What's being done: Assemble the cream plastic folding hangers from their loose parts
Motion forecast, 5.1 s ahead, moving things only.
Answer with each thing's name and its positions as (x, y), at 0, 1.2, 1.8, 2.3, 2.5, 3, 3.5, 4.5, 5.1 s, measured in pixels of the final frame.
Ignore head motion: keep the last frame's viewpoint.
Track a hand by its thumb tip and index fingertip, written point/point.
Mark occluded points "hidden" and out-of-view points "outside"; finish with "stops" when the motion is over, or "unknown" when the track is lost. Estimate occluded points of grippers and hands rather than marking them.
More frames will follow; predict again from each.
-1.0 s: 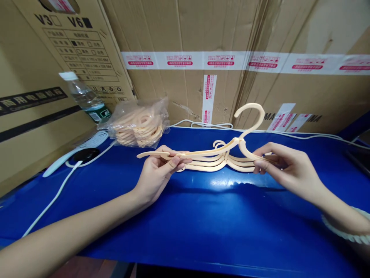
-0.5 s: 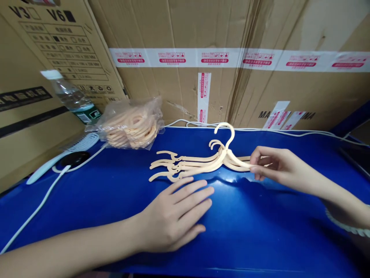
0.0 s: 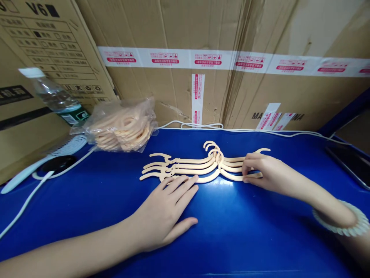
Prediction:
cream plastic folding hanger: (219, 170) (211, 144) (211, 144) (211, 144) (211, 144) (211, 144) (211, 144) (215, 146) (227, 127)
cream plastic folding hanger: (218, 164) (211, 141) stops
cream plastic folding hanger: (217, 159) (210, 138) stops
cream plastic folding hanger: (215, 155) (209, 135) stops
left hand: (194, 216)/(199, 188) (184, 179)/(190, 156) (183, 175)/(189, 159) (181, 174)/(188, 166) (181, 174)/(188, 167) (180, 174)/(187, 168) (180, 174)/(187, 168) (182, 179)/(192, 172) (177, 160)/(177, 147)
right hand: (245, 176)/(245, 177) (235, 162)/(230, 149) (237, 175)/(232, 152) (239, 177)/(234, 157) (239, 176)/(234, 157) (241, 177)/(234, 157) (247, 172)/(240, 155) (243, 156)/(243, 158) (253, 149)/(251, 141)

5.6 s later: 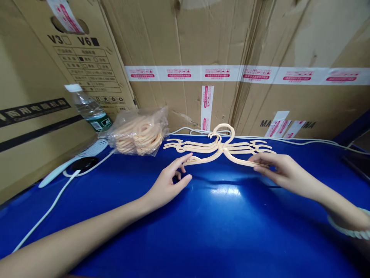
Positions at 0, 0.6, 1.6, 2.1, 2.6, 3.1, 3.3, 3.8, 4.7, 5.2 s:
cream plastic folding hanger: (223, 148) (218, 150) (221, 152) (218, 153) (211, 199) (214, 193) (217, 192) (212, 197) (214, 182) (214, 179)
left hand: (190, 175)/(193, 155) (188, 166)/(191, 164) (189, 166)/(192, 165) (185, 162)/(187, 159) (198, 174)/(194, 162) (202, 187)/(206, 174) (206, 197)/(213, 174) (200, 201)/(212, 174) (201, 201)/(210, 183) (202, 203)/(209, 180)
right hand: (254, 167)/(250, 167) (256, 165)/(247, 163) (274, 160)/(259, 152) (260, 155)/(256, 148) (230, 192)/(227, 191) (228, 202)/(213, 185) (229, 199)/(215, 182) (229, 203)/(214, 184) (234, 196)/(218, 187) (236, 197)/(218, 183)

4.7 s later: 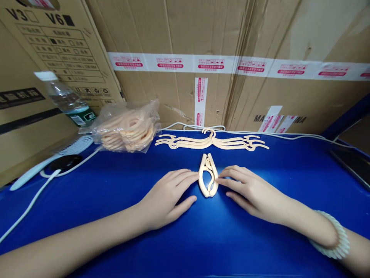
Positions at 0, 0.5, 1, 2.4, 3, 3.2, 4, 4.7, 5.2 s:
cream plastic folding hanger: (212, 144) (212, 144) (212, 144) (212, 144) (217, 145) (217, 145) (222, 134) (218, 142) (209, 147)
left hand: (195, 198)/(204, 179) (196, 200)/(203, 175) (194, 200)/(202, 176) (185, 176)/(190, 170) (185, 177)/(191, 173) (185, 176)/(191, 172) (178, 158)/(175, 149) (182, 164)/(173, 142) (183, 165)/(188, 153)
right hand: (228, 191)/(212, 183) (230, 191)/(212, 179) (230, 192)/(212, 178) (245, 163)/(241, 147) (247, 154)/(241, 149) (246, 156)/(246, 158) (254, 156)/(250, 153) (255, 161)/(248, 156) (250, 168)/(239, 159)

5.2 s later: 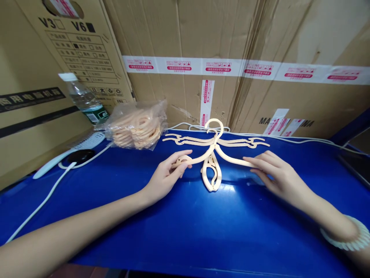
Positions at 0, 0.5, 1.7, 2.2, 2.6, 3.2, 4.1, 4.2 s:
cream plastic folding hanger: (214, 147) (216, 148) (221, 196) (218, 187) (218, 186) (238, 173) (228, 173) (226, 174)
left hand: (188, 163)/(193, 152) (189, 162)/(193, 153) (199, 171)/(192, 155) (203, 183)/(208, 174) (208, 198)/(215, 165) (202, 209)/(216, 180) unknown
right hand: (253, 169)/(243, 160) (271, 163)/(253, 155) (251, 169)/(258, 164) (235, 200)/(220, 184) (237, 199)/(223, 181) (246, 182)/(234, 166) (239, 192)/(223, 176) (238, 194)/(222, 178)

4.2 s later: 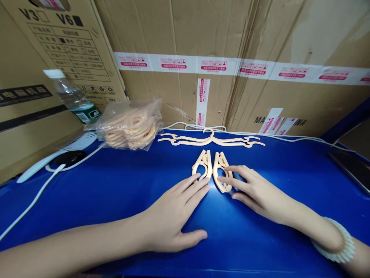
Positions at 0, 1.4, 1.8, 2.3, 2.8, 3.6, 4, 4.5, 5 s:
cream plastic folding hanger: (212, 140) (212, 140) (212, 140) (212, 140) (215, 141) (217, 141) (219, 142) (228, 133) (225, 140)
left hand: (203, 237)/(212, 188) (202, 224)/(212, 189) (189, 173)/(194, 165) (189, 166)/(191, 166) (188, 169)/(191, 168) (187, 170)/(190, 169) (189, 171)/(193, 170) (185, 165)/(186, 157) (180, 158)/(174, 142)
right hand: (234, 193)/(218, 178) (226, 205)/(213, 181) (246, 163)/(240, 149) (244, 161)/(242, 144) (248, 157)/(245, 148) (247, 156)/(243, 152) (244, 155)/(242, 155) (253, 153)/(254, 151) (256, 158)/(253, 154)

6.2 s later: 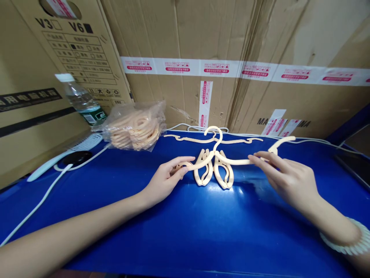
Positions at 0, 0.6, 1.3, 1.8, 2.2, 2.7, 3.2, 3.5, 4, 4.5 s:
cream plastic folding hanger: (203, 170) (203, 170) (203, 170) (203, 170) (203, 170) (203, 170) (203, 170) (203, 170) (198, 165) (195, 165)
cream plastic folding hanger: (223, 171) (223, 171) (223, 171) (223, 171) (223, 171) (223, 171) (223, 171) (223, 171) (215, 168) (214, 167)
cream plastic folding hanger: (214, 153) (214, 153) (209, 196) (206, 196) (215, 191) (218, 185) (251, 167) (246, 172) (235, 170) (233, 169)
left hand: (189, 166)/(195, 159) (188, 163)/(187, 151) (195, 170)/(184, 170) (198, 176)/(190, 180) (205, 193)/(211, 181) (204, 206)/(214, 174) (199, 209)/(211, 174) (199, 227)/(220, 197) (203, 242)/(224, 202) (206, 224)/(212, 191)
right hand: (267, 166)/(248, 159) (255, 163)/(250, 155) (234, 186)/(240, 177) (229, 208)/(212, 193) (230, 204)/(216, 182) (235, 199)/(221, 182) (252, 166)/(243, 158) (247, 186)/(237, 164) (241, 183)/(230, 165) (240, 189)/(229, 178)

